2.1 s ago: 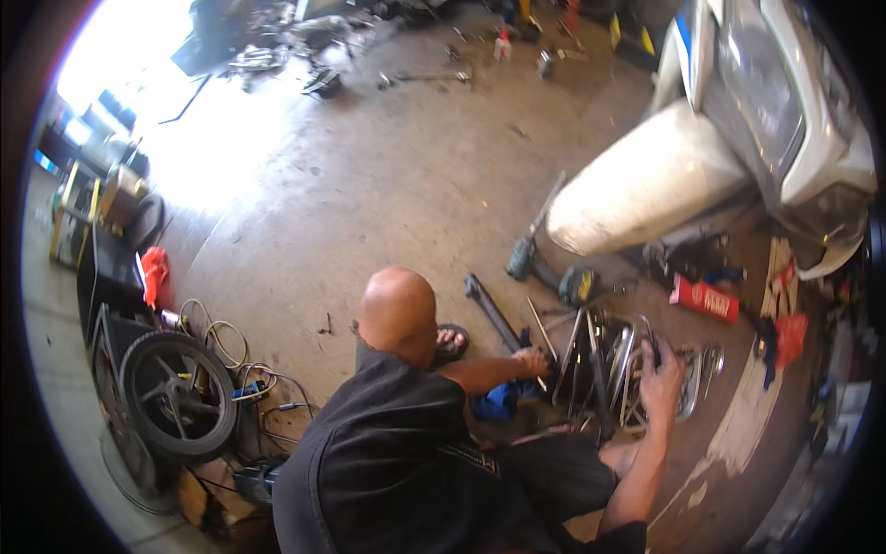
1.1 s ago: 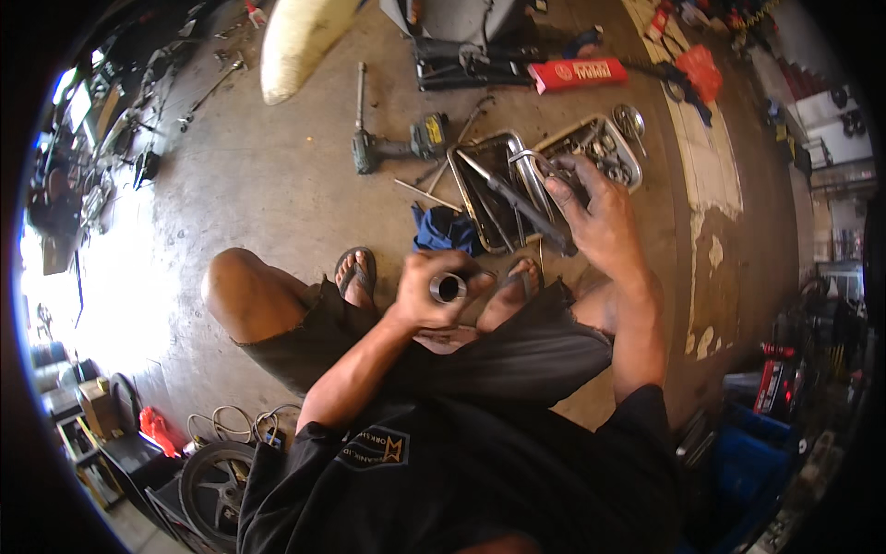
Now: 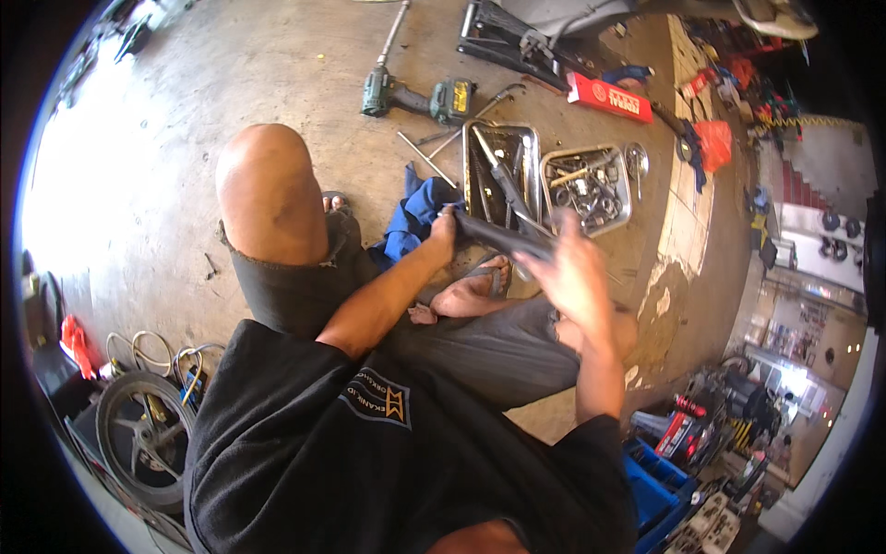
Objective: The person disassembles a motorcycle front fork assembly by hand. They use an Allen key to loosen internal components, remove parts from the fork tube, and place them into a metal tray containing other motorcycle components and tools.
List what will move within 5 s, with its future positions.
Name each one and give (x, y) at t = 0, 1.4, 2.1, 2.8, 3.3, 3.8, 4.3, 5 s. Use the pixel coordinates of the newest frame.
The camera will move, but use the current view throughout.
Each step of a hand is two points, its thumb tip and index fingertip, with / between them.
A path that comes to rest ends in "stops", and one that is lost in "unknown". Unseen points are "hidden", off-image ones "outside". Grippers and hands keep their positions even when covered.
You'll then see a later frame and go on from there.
black motorcycle fork tube: (501, 237) (482, 220) (481, 225) (487, 222) (494, 220) (496, 200) (496, 190) hidden
long Allen key: hidden (504, 232) (507, 232) (509, 230) (542, 183) (557, 150) (557, 152) (565, 267)
flat steel bar: hidden hidden hidden hidden hidden hidden (679, 266) (503, 299)
left hand: (455, 204)/(465, 214) (502, 232)/(496, 214) (499, 232)/(496, 216) (508, 241)/(507, 222) (512, 192)/(492, 193) (523, 174)/(514, 156) (515, 172)/(512, 160) (538, 240)/(512, 227)
right hand: (527, 250)/(555, 217) (519, 253)/(522, 240) (524, 256)/(522, 238) (531, 242)/(519, 228) (637, 171)/(638, 159) (566, 199)/(568, 204) (648, 300)/(640, 289) (539, 346)/(532, 348)

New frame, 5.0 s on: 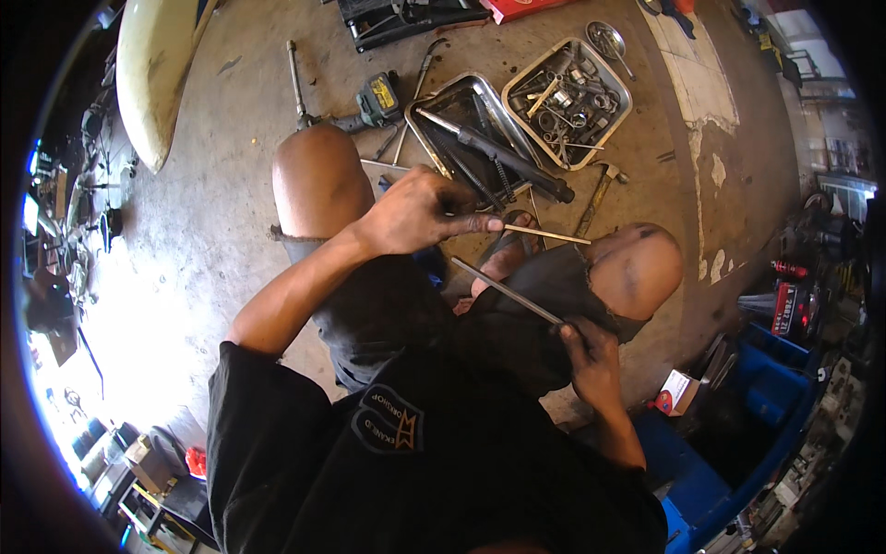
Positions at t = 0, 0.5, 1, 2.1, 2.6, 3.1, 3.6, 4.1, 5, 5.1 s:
black motorcycle fork tube: hidden hidden hidden hidden hidden hidden hidden (432, 310) (409, 317) (404, 316)
long Allen key: (544, 234) (518, 287) (492, 336) (474, 279) (519, 301) (557, 319) (524, 347) (515, 382) (507, 355) (498, 352)
flat steel bar: (507, 291) (515, 274) (505, 299) (521, 272) (526, 296) hidden hidden hidden hidden hidden
blue rag: (432, 263) (432, 263) (432, 263) (432, 263) (432, 263) (432, 263) (432, 263) (418, 236) (420, 279) (416, 282)
left hand: (492, 225)/(463, 221) (484, 234)/(447, 238) (485, 281)/(450, 269) (490, 262)/(522, 230) (524, 300)/(508, 272) (547, 288)/(528, 264) (486, 349)/(475, 330) (480, 386)/(455, 375) (465, 378)/(439, 377) (459, 377)/(434, 376)
right hand: (566, 325)/(562, 327) (548, 294)/(545, 291) (547, 321)/(540, 329) (529, 312)/(518, 315) (491, 285)/(488, 282) (476, 272)/(478, 265) (473, 288)/(478, 276) (436, 229)/(436, 208) (450, 259)/(450, 248) (451, 256)/(450, 245)

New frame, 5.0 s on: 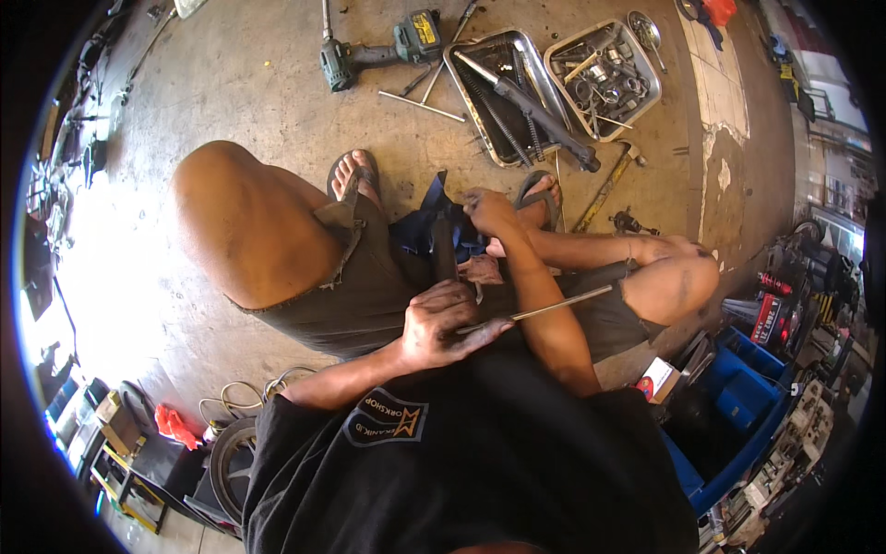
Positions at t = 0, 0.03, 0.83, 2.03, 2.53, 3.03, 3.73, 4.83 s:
black motorcycle fork tube: (443, 256) (437, 255) (462, 255) (487, 235) (523, 215) (517, 240) (515, 226) (520, 226)
long Allen key: (551, 307) (542, 304) (532, 331) hidden hidden (510, 287) (641, 227) (608, 237)
flat steel bar: hidden hidden hidden hidden hidden (452, 314) (450, 299) (466, 292)
blue rag: (432, 226) (430, 227) (446, 212) stops
left hand: (501, 331)/(472, 328) (495, 330)/(467, 327) (476, 363)/(467, 349) (507, 326)/(508, 327) (549, 287)/(555, 271) (543, 258)/(534, 234) (538, 244)/(533, 219) (540, 247)/(544, 228)
right hand: (468, 207)/(468, 196) (473, 203)/(471, 192) (628, 277)/(604, 299) (634, 198)/(616, 192) (488, 218)/(480, 170) (479, 371)/(459, 359) (589, 253)/(572, 226) (560, 276)/(633, 223)

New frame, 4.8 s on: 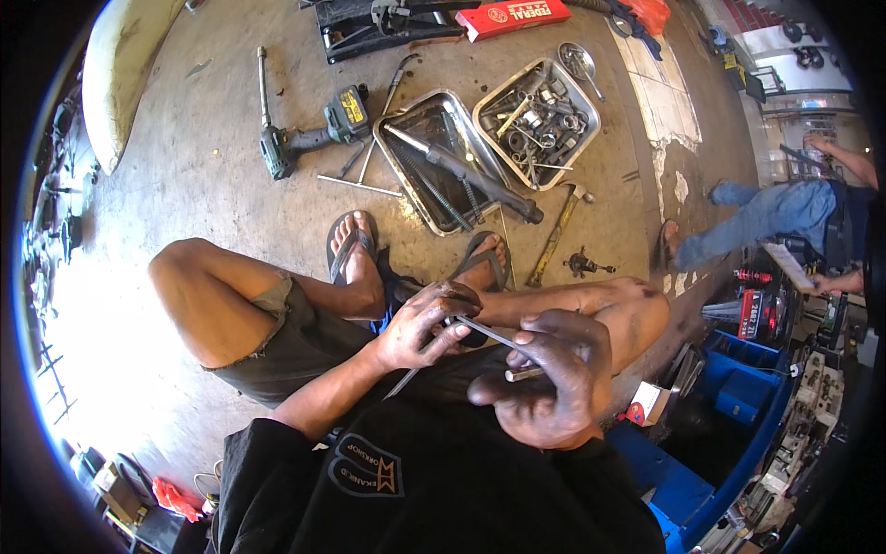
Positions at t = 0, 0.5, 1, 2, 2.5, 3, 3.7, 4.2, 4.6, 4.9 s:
black motorcycle fork tube: (446, 313) (445, 313) (435, 304) (433, 285) (431, 296) (436, 295) (437, 294) (436, 290) (429, 292) (428, 291)
long Allen key: (501, 339) (495, 334) (483, 318) (471, 281) (479, 292) (510, 301) (468, 297) (496, 296) (484, 289) (468, 296)
flat steel bar: (403, 382) (409, 383) (425, 378) (410, 387) (415, 388) (418, 387) (415, 388) (417, 386) (415, 386) (419, 379)
left hand: (468, 330)/(470, 311) (471, 332)/(467, 307) (463, 317)/(447, 290) (443, 307)/(437, 262) (447, 320)/(441, 278) (448, 319)/(443, 274) (448, 315)/(443, 274) (455, 312)/(444, 274) (452, 314)/(442, 277) (445, 303)/(440, 283)
right hand: (462, 378)/(519, 327) (484, 365)/(515, 337) (473, 334)/(498, 279) (555, 261)/(489, 234) (451, 322)/(470, 294) (479, 307)/(491, 282) (461, 302)/(474, 273) (458, 297)/(474, 274) (452, 293)/(474, 257) (502, 341)/(478, 286)

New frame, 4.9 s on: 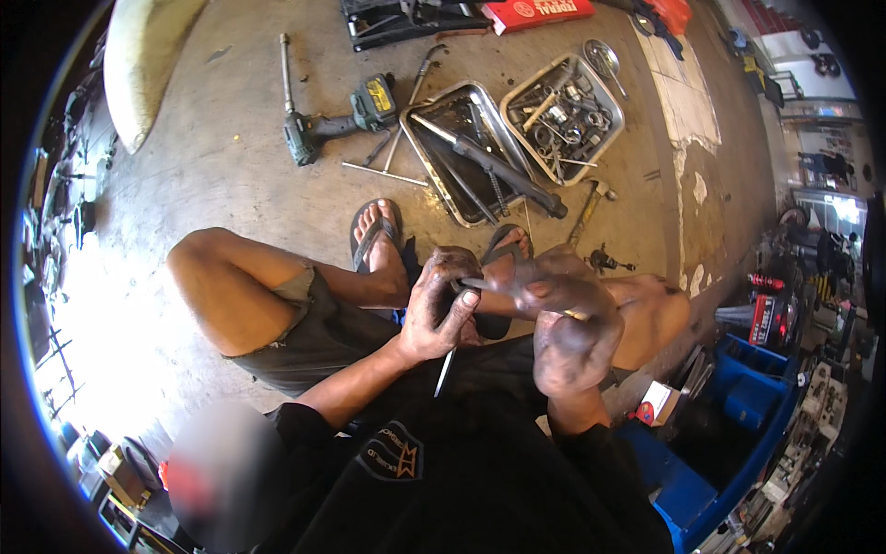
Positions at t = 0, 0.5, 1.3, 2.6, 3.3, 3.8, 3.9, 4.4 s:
long Allen key: (512, 292) (519, 296) (525, 270) (525, 271) (539, 284) (508, 289) (501, 289) (521, 300)
left hand: (475, 297)/(470, 276) (494, 298)/(489, 273) (488, 290)/(488, 269) (486, 288)/(488, 266) (489, 299)/(471, 265) (486, 300)/(465, 265) (486, 300)/(464, 265) (468, 300)/(450, 263)
right hand: (545, 339)/(521, 283) (587, 284)/(588, 244) (543, 269)/(579, 224) (514, 270)/(527, 262) (500, 293)/(538, 263) (487, 291)/(510, 272) (492, 292)/(508, 274) (488, 299)/(495, 266)

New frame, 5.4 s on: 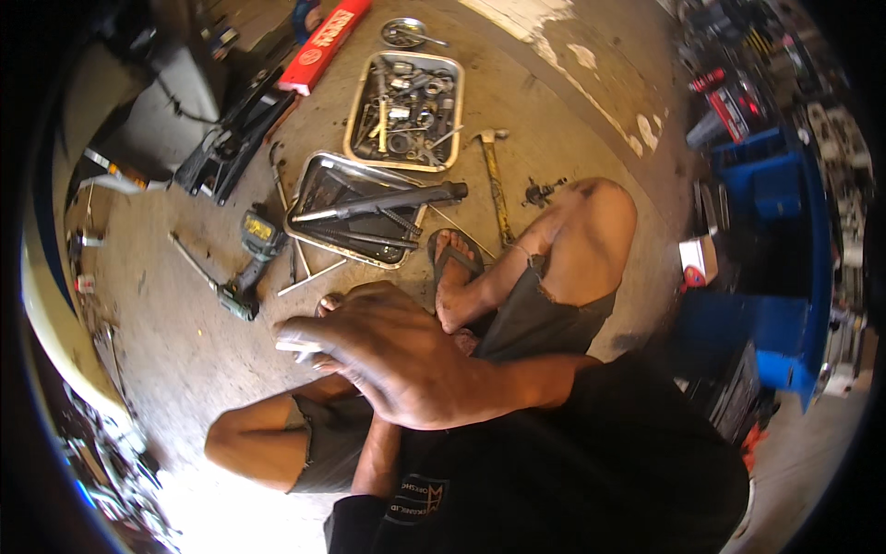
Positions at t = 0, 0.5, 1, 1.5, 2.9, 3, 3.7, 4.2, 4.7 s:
long Allen key: (298, 348) (335, 358) (360, 330) (337, 330) (325, 341) (319, 342) (315, 327) (328, 343) (339, 304)
left hand: (393, 357)/(368, 327) (382, 352)/(354, 326) (394, 347)/(364, 324) (392, 336)/(376, 320) (375, 333)/(357, 318) (376, 331)/(358, 316) (375, 332)/(359, 316) stops
right hand: (329, 367)/(299, 320) (329, 419)/(320, 369) (354, 315)/(324, 313) (369, 354)/(346, 314) (356, 355)/(340, 324) (354, 356)/(335, 324) (348, 350)/(329, 318) (353, 350)/(326, 322) (346, 343)/(339, 319)

